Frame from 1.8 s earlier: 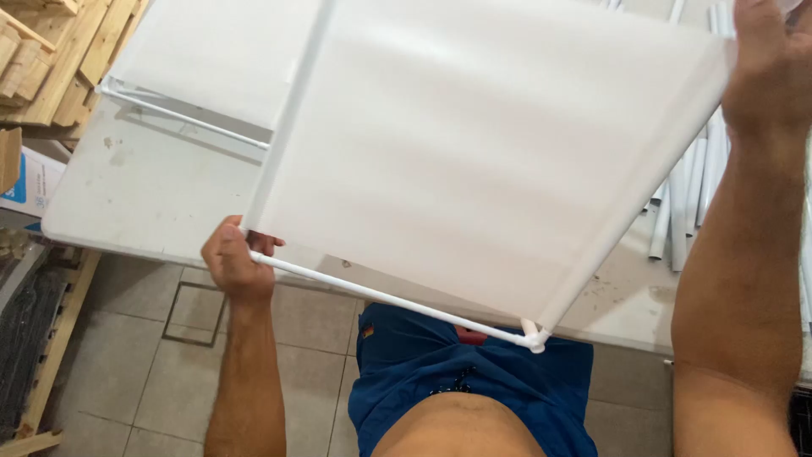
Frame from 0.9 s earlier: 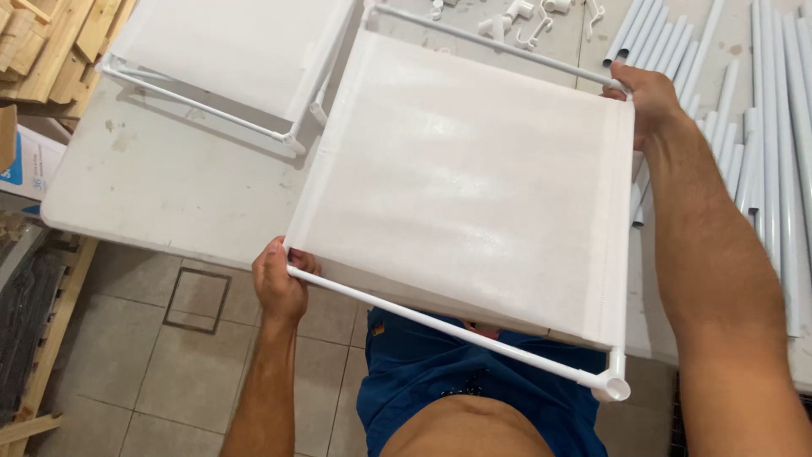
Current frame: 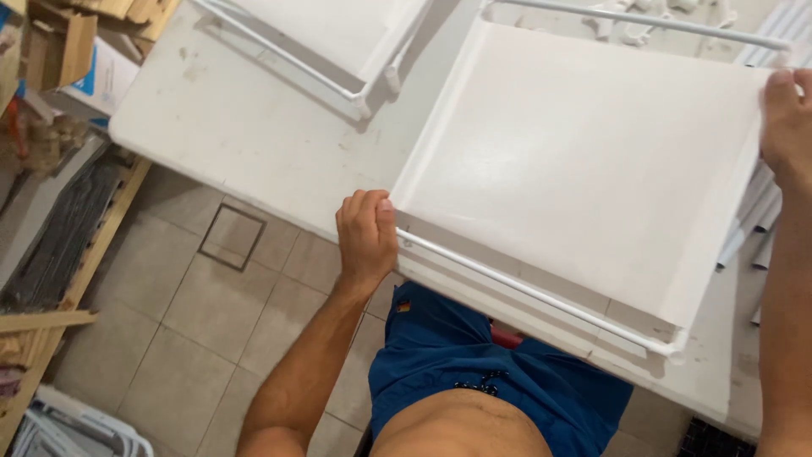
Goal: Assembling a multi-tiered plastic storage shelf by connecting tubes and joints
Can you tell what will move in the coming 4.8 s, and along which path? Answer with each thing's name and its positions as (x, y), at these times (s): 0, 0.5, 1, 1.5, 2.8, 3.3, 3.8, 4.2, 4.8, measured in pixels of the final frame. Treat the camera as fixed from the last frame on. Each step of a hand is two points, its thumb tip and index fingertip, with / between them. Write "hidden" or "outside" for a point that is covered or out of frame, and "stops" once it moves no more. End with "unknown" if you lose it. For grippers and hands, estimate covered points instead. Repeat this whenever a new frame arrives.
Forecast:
white fabric shelf panel: (584, 171) (557, 145) (569, 149) (569, 149) (525, 137) (520, 95) outside outside outside
white fabric shelf panel: (324, 28) (324, 28) (306, 3) outside outside stops
white plastic connector: hidden hidden hidden hidden (727, 351) (711, 325) outside outside outside
left hand: (383, 202)/(390, 200) (384, 128)/(355, 85) (365, 94)/(353, 77) (350, 82)/(329, 52) (616, 347)/(642, 300) (698, 348)/(708, 291) (792, 397)/(743, 286) outside/(795, 236) outside/(790, 218)

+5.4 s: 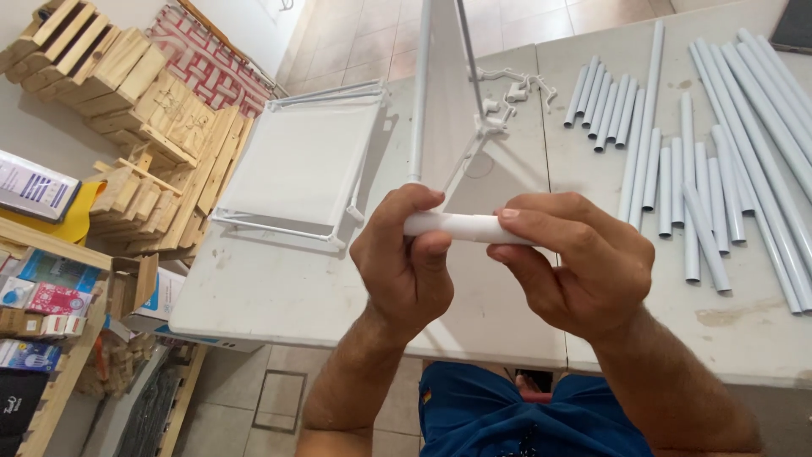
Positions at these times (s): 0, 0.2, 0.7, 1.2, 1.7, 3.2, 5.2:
white fabric shelf panel: (447, 102) (440, 99) (465, 101) (446, 207) (361, 165) (400, 40) (319, 128)
white plastic connector: (514, 231) (514, 231) (518, 230) (723, 244) (755, 179) stops
short white tube: (606, 113) (606, 113) (606, 113) (606, 113) (606, 113) (494, 144) (458, 335)
left hand: (433, 237)/(434, 201) (438, 242)/(438, 205) (478, 263)/(450, 208) (504, 347)/(487, 322) (379, 301)/(346, 292) (387, 146)/(373, 112) unknown
right hand: (495, 245)/(510, 217) (500, 248)/(511, 218) (508, 249)/(528, 229) (708, 249)/(732, 245) (626, 156)/(629, 153) (550, 156)/(536, 146) (496, 324)/(490, 313)

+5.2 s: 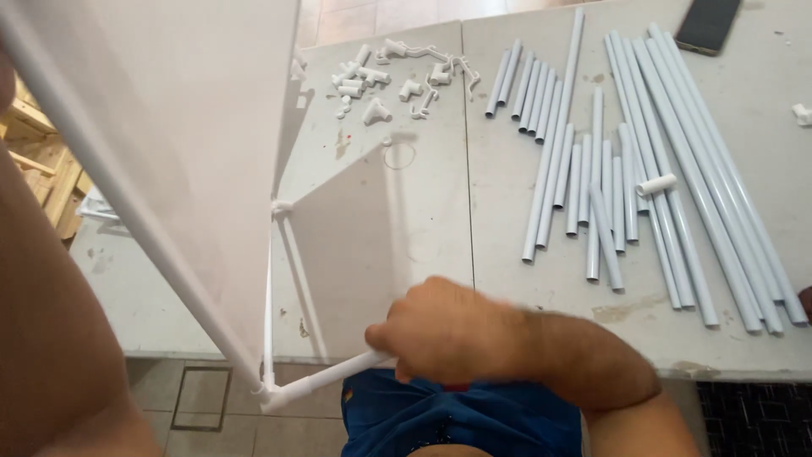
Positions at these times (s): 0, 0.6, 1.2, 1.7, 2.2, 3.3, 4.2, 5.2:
white fabric shelf panel: (178, 127) (219, 227) (160, 191) (159, 141) (150, 117) (301, 269) (141, 184) (215, 222)
short white tube: (362, 364) (365, 391) outside outside outside (449, 447) (318, 119) (342, 183)
short white tube: (497, 84) (491, 93) (554, 71) (401, 289) (401, 287) (435, 375) (233, 434) outside
short white tube: (530, 95) (530, 95) (530, 95) (530, 95) (530, 95) (530, 95) (530, 95) (524, 117)
right hand: (400, 354)/(397, 338) (474, 137)/(489, 130) (579, 147)/(562, 95) (474, 296)/(478, 259) (473, 302)/(474, 257) (453, 456)/(459, 411) (460, 207)/(467, 185) (517, 140)/(534, 128)

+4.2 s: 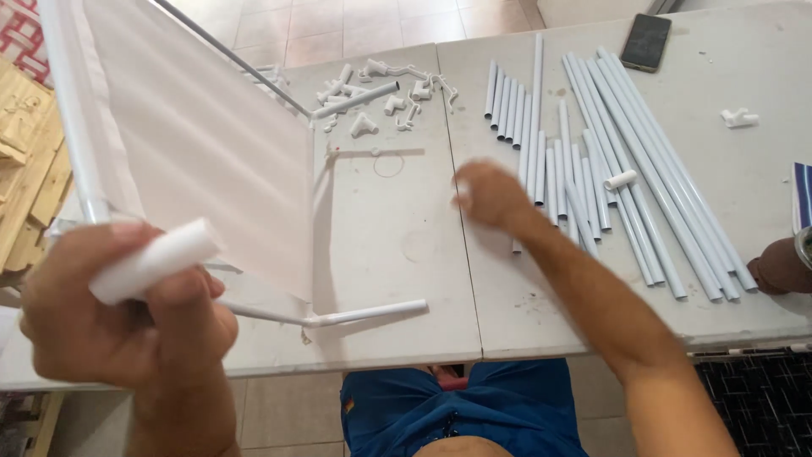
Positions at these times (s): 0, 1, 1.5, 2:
white fabric shelf panel: (209, 152) (289, 180) (367, 125) (410, 95)
short white tube: (362, 98) (398, 146) hidden hidden
short white tube: (383, 311) (450, 352) (511, 284) hidden
short white tube: (505, 108) (504, 122) (696, 33) (551, 117)
left hand: (166, 262)/(132, 235) (307, 239)/(280, 194) (510, 193)/(476, 85) (494, 182)/(503, 142)
right hand: (452, 204)/(456, 184) (499, 141)/(512, 130) (595, 88)/(558, 97) (552, 135)/(541, 106)

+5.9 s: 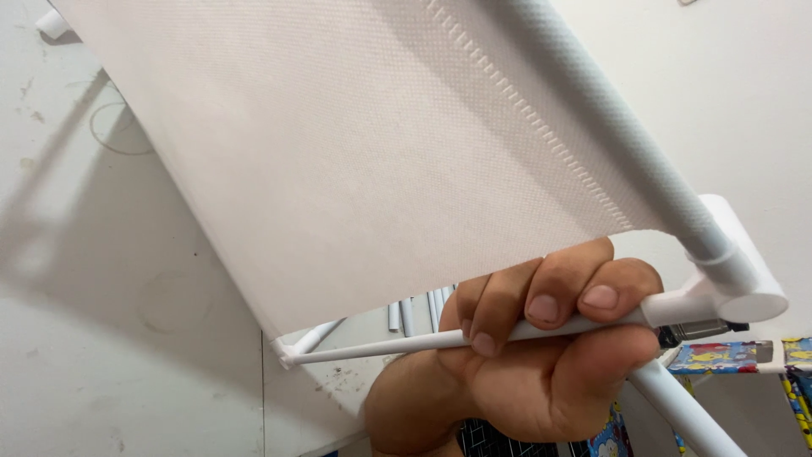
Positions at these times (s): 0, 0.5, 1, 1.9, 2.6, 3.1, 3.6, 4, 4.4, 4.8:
short white tube: hidden hidden (711, 433) outside (583, 414) outside outside hidden hidden hidden
left hand: (666, 334)/(609, 295) (673, 356)/(620, 314) unknown

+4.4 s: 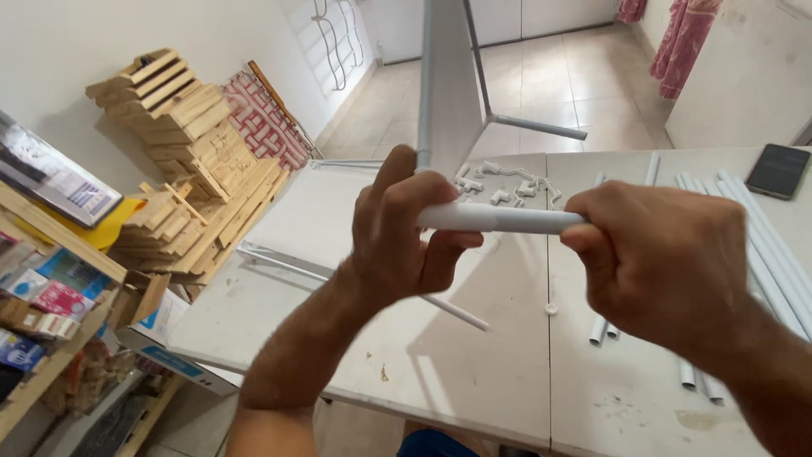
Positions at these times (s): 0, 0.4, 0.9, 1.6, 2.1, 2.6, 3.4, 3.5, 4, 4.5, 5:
white fabric shelf panel: (450, 108) (422, 107) (395, 181) (398, 232) (398, 240) (406, 199) (360, 151) (363, 150) (397, 157) (442, 216) (432, 196)
short white tube: (548, 128) (546, 31) hidden hidden hidden (526, 106) hidden hidden hidden hidden hidden
short white tube: (457, 312) (439, 236) (474, 221) (461, 182) (445, 197) (438, 215) hidden hidden hidden hidden hidden
short white tube: (539, 222) (521, 292) (474, 361) (503, 305) (478, 320) (478, 346) (464, 294) (465, 294) hidden hidden hidden
short white tube: (604, 200) (604, 200) (604, 200) (600, 200) (644, 168) (508, 252) (517, 260) (522, 254) (564, 275) hidden hidden
left hand: (474, 230)/(442, 193) (348, 311)/(368, 166) (316, 162)/(289, 149) (342, 288)/(321, 288) (372, 291)/(357, 283) (420, 253)/(419, 250) (433, 238)/(435, 254) (437, 234)/(440, 251) (528, 248)/(549, 251) (317, 380)/(340, 315) (296, 331)/(307, 294)
right hand: (571, 230)/(582, 225) (523, 307)/(536, 288) (482, 370)/(492, 356) (589, 229)/(598, 218) (662, 200)/(652, 189) (554, 255)/(550, 241) (565, 262)/(574, 229) (557, 264)/(570, 231) (532, 312)/(570, 247) (783, 253)/(785, 276) (666, 269)/(656, 295)

